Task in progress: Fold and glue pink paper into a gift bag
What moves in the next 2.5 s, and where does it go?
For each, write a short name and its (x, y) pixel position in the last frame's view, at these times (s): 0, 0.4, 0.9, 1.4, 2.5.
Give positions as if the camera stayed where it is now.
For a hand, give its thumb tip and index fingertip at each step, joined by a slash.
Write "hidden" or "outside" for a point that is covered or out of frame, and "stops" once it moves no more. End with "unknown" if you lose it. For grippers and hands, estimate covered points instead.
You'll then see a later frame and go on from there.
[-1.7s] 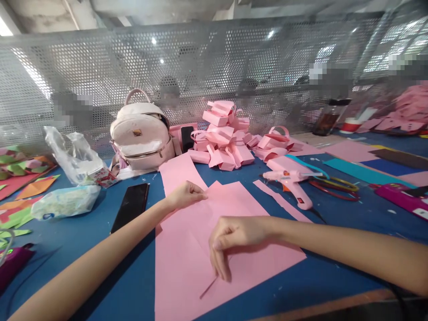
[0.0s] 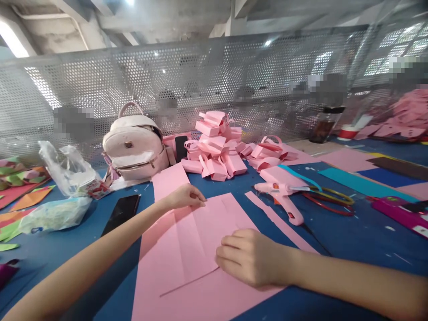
creased pink paper sheet: (194, 245) (199, 234) (199, 229) (198, 229) (191, 227)
left hand: (207, 203)/(202, 204) (204, 280)/(198, 275) (182, 254)/(180, 266) (177, 252)/(174, 263) (181, 252)/(180, 265)
right hand: (223, 258)/(222, 262) (223, 250)/(226, 258) (223, 232)/(234, 241) (222, 230)/(232, 239) (202, 242)/(209, 251)

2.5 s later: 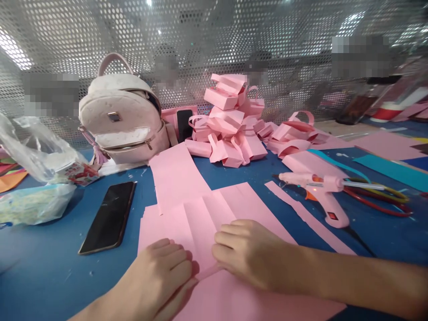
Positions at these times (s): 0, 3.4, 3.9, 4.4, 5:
creased pink paper sheet: (204, 232) (203, 234) (207, 230) (213, 227) (210, 228)
right hand: (220, 255)/(229, 265) (235, 260)/(217, 249) (275, 257)/(243, 241) (288, 237)/(274, 242) (242, 242)/(256, 253)

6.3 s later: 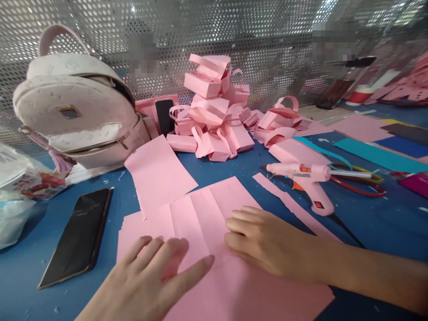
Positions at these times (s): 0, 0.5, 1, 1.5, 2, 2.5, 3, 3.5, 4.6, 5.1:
creased pink paper sheet: (199, 229) (199, 229) (204, 230) (210, 222) (216, 223) (215, 235) (209, 231) (206, 229) (207, 230) (205, 226)
left hand: (178, 278)/(200, 255) (190, 284)/(216, 264) (217, 294)/(242, 266) (240, 279)/(267, 249) (255, 266)/(281, 247) (184, 274)/(173, 293) (168, 268)/(162, 293) (165, 266)/(169, 284) (179, 268)/(194, 257) (187, 276)/(223, 259)
right hand: (232, 244)/(243, 253) (230, 247)/(247, 255) (239, 237)/(248, 246) (255, 220)/(266, 232) (261, 226)/(263, 236) (255, 236)/(270, 244) (249, 227)/(262, 237) (246, 236)/(256, 245) (240, 241)/(250, 251) (240, 239)/(245, 245)

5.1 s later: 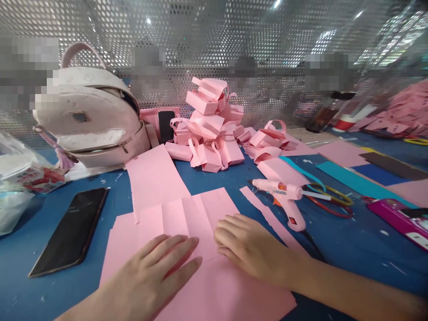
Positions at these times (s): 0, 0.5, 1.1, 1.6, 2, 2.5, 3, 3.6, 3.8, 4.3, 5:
left hand: (168, 274)/(201, 260) (172, 276)/(202, 259) (172, 278)/(201, 261) (152, 265)/(146, 281) (150, 265)/(143, 282) (170, 259)/(176, 271) (173, 264)/(194, 252) (186, 272)/(206, 253) (189, 273)/(209, 255) (192, 270)/(220, 254) (201, 264)/(235, 249)
right hand: (219, 244)/(223, 249) (226, 250)/(218, 260) (270, 239)/(258, 252) (229, 241)/(237, 250) (221, 240)/(230, 249) (216, 244)/(228, 253) (217, 244)/(230, 255) (216, 246)/(230, 253) (216, 245)/(229, 252) (222, 241)/(231, 248) (234, 223)/(233, 226)

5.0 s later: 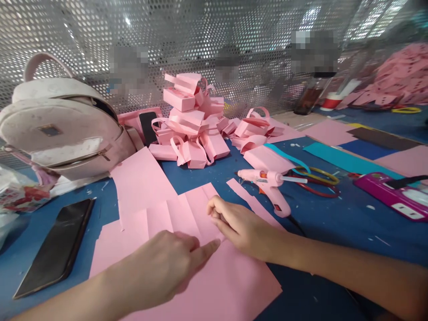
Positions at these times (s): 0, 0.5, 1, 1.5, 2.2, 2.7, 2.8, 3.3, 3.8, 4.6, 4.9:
creased pink paper sheet: (177, 227) (179, 224) (177, 232) (175, 230) (172, 230) (170, 234) (170, 234) (165, 242) (165, 241) (152, 240) (149, 249)
left hand: (184, 261)/(218, 243) (193, 242)/(208, 241) (160, 257)/(164, 269) (159, 251)/(160, 262) (166, 267)/(189, 248) (150, 289)/(172, 259) (132, 299)/(160, 266) (90, 306)/(128, 286) (149, 274)/(153, 274) (132, 265)/(140, 275) (102, 291)/(119, 296)
right hand: (214, 216)/(214, 220) (215, 223)/(221, 234) (209, 231)/(219, 238) (213, 229)/(220, 238) (210, 267)/(192, 249) (245, 244)/(221, 234) (249, 247)/(222, 235) (213, 238)/(218, 244) (195, 244)/(202, 253) (166, 247)/(178, 253) (201, 228)/(211, 238)

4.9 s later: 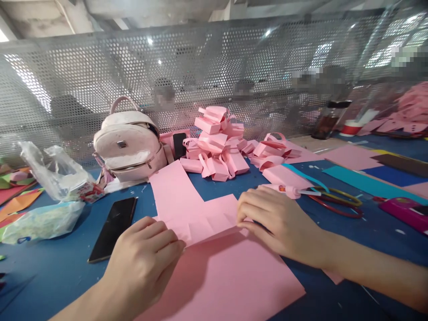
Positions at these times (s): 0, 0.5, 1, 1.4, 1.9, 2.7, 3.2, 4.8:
creased pink paper sheet: (204, 225) (205, 224) (208, 229) (208, 227) (197, 217) (202, 234) (199, 229) (193, 236)
left hand: (180, 243)/(185, 254) (181, 232)/(189, 237) (186, 233)/(193, 240) (130, 263)/(139, 255) (159, 234)/(182, 216) (185, 250)/(175, 266) (180, 247)/(176, 259) (156, 293)/(170, 262)
right hand: (240, 214)/(245, 225) (228, 224)/(230, 228) (231, 220)/(236, 232) (251, 218)/(253, 227) (254, 220)/(240, 223) (232, 236)/(239, 237) (232, 227)/(237, 235) (238, 234)/(233, 241)

